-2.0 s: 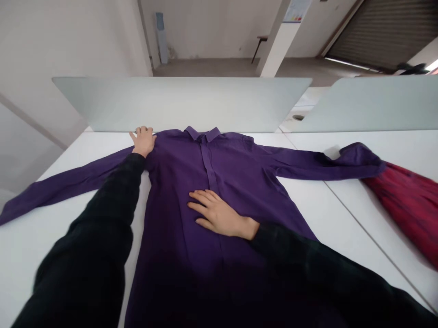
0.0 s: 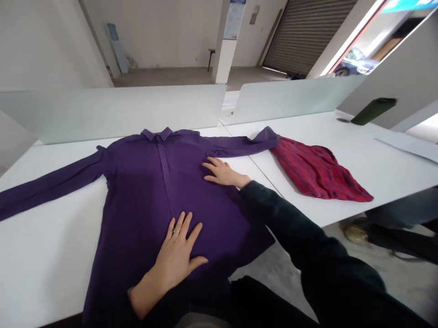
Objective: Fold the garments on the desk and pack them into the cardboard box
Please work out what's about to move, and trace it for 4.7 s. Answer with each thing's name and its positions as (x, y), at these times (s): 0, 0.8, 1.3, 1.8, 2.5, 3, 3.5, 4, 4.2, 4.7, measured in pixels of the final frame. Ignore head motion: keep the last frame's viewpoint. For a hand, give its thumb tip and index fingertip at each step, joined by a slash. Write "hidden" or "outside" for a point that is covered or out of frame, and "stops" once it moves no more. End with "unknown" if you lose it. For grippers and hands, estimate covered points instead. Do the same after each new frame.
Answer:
purple button-up shirt: (170, 202) (171, 194) (171, 192) (170, 187) (174, 196) (172, 195) (171, 192) stops
right hand: (206, 178)/(203, 166) (274, 139)/(279, 138) unknown

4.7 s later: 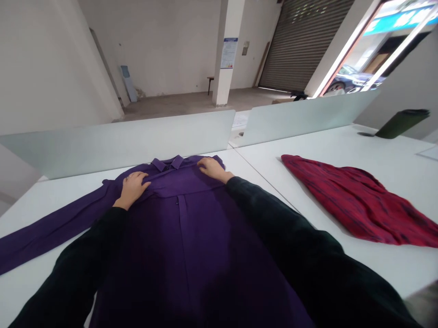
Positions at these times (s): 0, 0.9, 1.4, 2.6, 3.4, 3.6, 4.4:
purple button-up shirt: (185, 227) (184, 224) (184, 226) (184, 226) (182, 219) stops
left hand: (149, 181)/(149, 176) (151, 176)/(154, 171) (139, 192)/(150, 185) (135, 211)/(133, 198) (137, 189)/(132, 189) (131, 182)/(129, 180) (16, 255)/(23, 250)
right hand: (202, 168)/(197, 166) (204, 166)/(198, 162) (223, 178)/(217, 178) (221, 181)/(217, 179) (207, 160)/(205, 160) (210, 158)/(207, 157) (189, 191)/(184, 191)

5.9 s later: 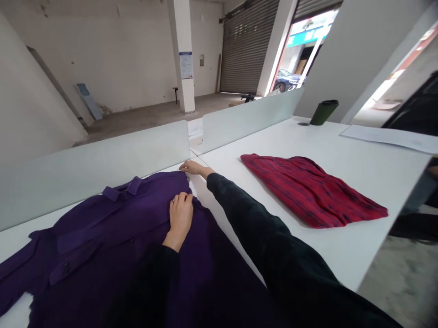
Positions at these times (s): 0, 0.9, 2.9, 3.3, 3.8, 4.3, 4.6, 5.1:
purple button-up shirt: (140, 260) (146, 255) (159, 239) (149, 256) (125, 285) (147, 264) (154, 262) (157, 248)
left hand: (189, 202)/(192, 197) (178, 175)/(177, 172) outside outside (46, 281)/(30, 262) (22, 280)/(27, 260) (68, 244)/(67, 231) (82, 245)/(95, 231)
right hand: (183, 171)/(180, 172) (201, 199)/(202, 197) (107, 244)/(104, 247) (20, 279)/(22, 281) (37, 252)/(34, 248) (93, 193)/(90, 189) (137, 159)/(137, 156) (179, 178)/(179, 177)

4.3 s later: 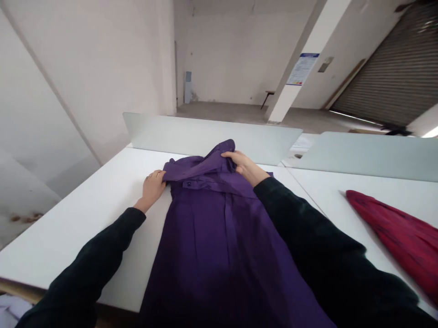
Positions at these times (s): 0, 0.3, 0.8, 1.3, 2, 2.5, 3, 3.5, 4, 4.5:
left hand: (163, 181)/(166, 173) (184, 178)/(185, 171) (188, 184)/(194, 182) (187, 184)/(192, 181) (185, 184)/(190, 181) (185, 166)/(186, 163) (187, 163)/(187, 164) (190, 169)/(191, 168) (187, 188)/(188, 188) (185, 189)/(186, 190)
right hand: (220, 156)/(220, 153) (258, 149)/(259, 147) (269, 182)/(270, 181) (275, 182)/(277, 183) (277, 181)/(274, 185) (271, 174)/(270, 173) (272, 172)/(268, 169) (271, 179)/(269, 174) (276, 193)/(272, 193) (278, 196)/(274, 198)

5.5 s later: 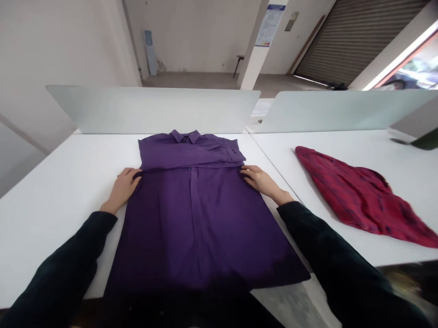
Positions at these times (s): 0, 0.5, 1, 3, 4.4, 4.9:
purple button-up shirt: (195, 194) (197, 197) (197, 197) (199, 210) (200, 176) (199, 178)
left hand: (140, 177)/(142, 172) (133, 248)/(136, 231) (110, 312)/(104, 287) outside/(149, 317) (173, 146)/(176, 149) (158, 149)/(159, 150)
right hand: (245, 178)/(238, 175) (273, 248)/(263, 239) (289, 284)/(320, 271) outside/(265, 314) (223, 140)/(220, 144) (229, 151)/(231, 150)

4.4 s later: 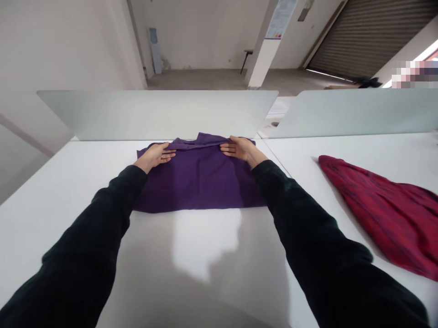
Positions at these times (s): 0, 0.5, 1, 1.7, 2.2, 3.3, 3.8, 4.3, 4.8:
purple button-up shirt: (200, 175) (199, 177) (196, 176) (197, 180) (199, 178) (199, 186) (200, 236) (198, 236) (200, 240)
left hand: (169, 143)/(172, 147) (151, 147)/(152, 147) (143, 159)/(140, 162) (144, 157)/(142, 161) (145, 158)/(143, 160) (134, 223)/(133, 214) unknown
right hand: (228, 137)/(225, 141) (235, 150)/(237, 149) (252, 155)/(251, 158) (249, 155)/(248, 155) (249, 157)/(250, 153) (280, 222)/(279, 217) (328, 316)/(320, 306) (318, 280)/(315, 286) (302, 258)/(311, 272)

